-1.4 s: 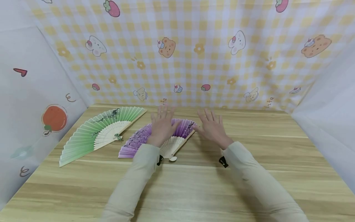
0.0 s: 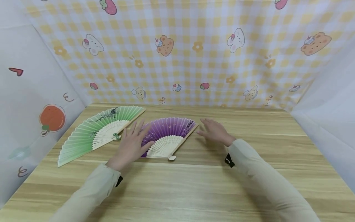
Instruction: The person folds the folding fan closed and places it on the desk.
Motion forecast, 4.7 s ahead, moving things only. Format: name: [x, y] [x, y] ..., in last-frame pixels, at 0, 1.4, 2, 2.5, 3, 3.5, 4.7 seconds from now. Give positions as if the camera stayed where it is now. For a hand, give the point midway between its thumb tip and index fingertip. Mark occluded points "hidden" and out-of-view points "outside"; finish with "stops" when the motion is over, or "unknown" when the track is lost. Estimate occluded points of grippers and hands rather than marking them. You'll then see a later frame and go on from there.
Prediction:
left hand: [149, 133] [122, 143] [121, 148] [121, 150] stops
right hand: [198, 125] [194, 119] [193, 121] [193, 122] [193, 123] [192, 125] [192, 126]

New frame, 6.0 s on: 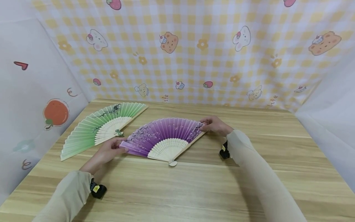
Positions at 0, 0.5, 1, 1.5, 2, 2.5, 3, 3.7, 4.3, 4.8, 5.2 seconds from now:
purple folding fan: [166, 137] [167, 136] [167, 135] [168, 133] [169, 132] [170, 131] [173, 128] [178, 126] [180, 121] [184, 117] [186, 114]
left hand: [124, 144] [123, 143] [122, 144] [123, 142] [123, 142] [123, 141] [125, 137] [132, 136] [132, 129] [134, 126] [135, 124]
right hand: [198, 127] [199, 127] [201, 126] [205, 126] [208, 127] [210, 129] [215, 129] [222, 127] [228, 124] [233, 121] [235, 121]

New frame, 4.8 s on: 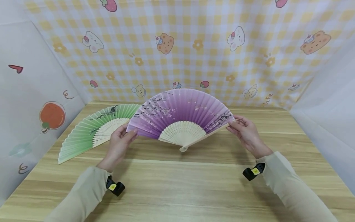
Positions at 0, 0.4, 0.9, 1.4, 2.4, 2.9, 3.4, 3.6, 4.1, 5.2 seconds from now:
purple folding fan: [181, 117] [183, 114] [182, 113] [184, 114] [185, 115] [185, 118] [186, 120] [186, 122] [187, 124] [188, 129]
left hand: [132, 127] [133, 125] [132, 124] [133, 124] [131, 124] [132, 123] [133, 123] [135, 122] [138, 122] [143, 123]

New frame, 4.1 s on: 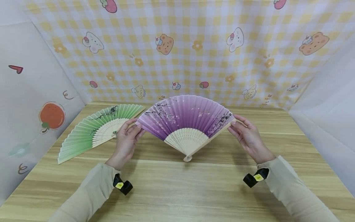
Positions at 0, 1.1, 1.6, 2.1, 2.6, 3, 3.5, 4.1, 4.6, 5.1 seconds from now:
purple folding fan: [186, 124] [187, 130] [189, 133] [189, 135] [191, 137] [191, 139] [190, 139] [190, 141] [190, 142] [190, 144]
left hand: [137, 122] [142, 123] [147, 125] [149, 125] [152, 125] [154, 126] [155, 124] [158, 123] [159, 124] [161, 125]
right hand: [232, 119] [230, 120] [228, 120] [226, 120] [225, 121] [223, 121] [222, 120] [219, 120] [218, 121] [216, 122]

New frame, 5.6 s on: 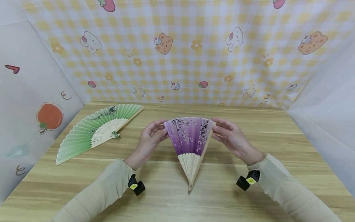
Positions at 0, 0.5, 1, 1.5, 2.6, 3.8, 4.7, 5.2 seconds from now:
purple folding fan: [190, 147] [190, 148] [189, 150] [189, 152] [190, 155] [191, 157] stops
left hand: [165, 127] [167, 127] [169, 127] [171, 128] [176, 131] [179, 131] stops
right hand: [212, 123] [210, 124] [208, 129] [205, 131] [201, 133] [198, 136] [195, 137] [193, 136]

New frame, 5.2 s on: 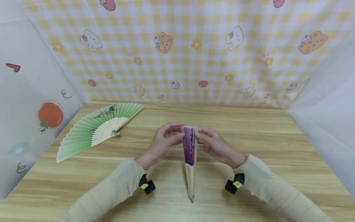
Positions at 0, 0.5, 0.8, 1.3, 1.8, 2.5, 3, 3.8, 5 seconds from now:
purple folding fan: [190, 157] [188, 157] [188, 158] [188, 157] [189, 155] [195, 150] [200, 144] [211, 146] [212, 148]
left hand: [181, 131] [181, 131] [182, 131] [183, 130] [185, 128] [191, 120] [197, 115] [206, 121] [207, 128]
right hand: [193, 135] [191, 135] [191, 136] [191, 135] [191, 132] [196, 121] [201, 116] [208, 122] [210, 127]

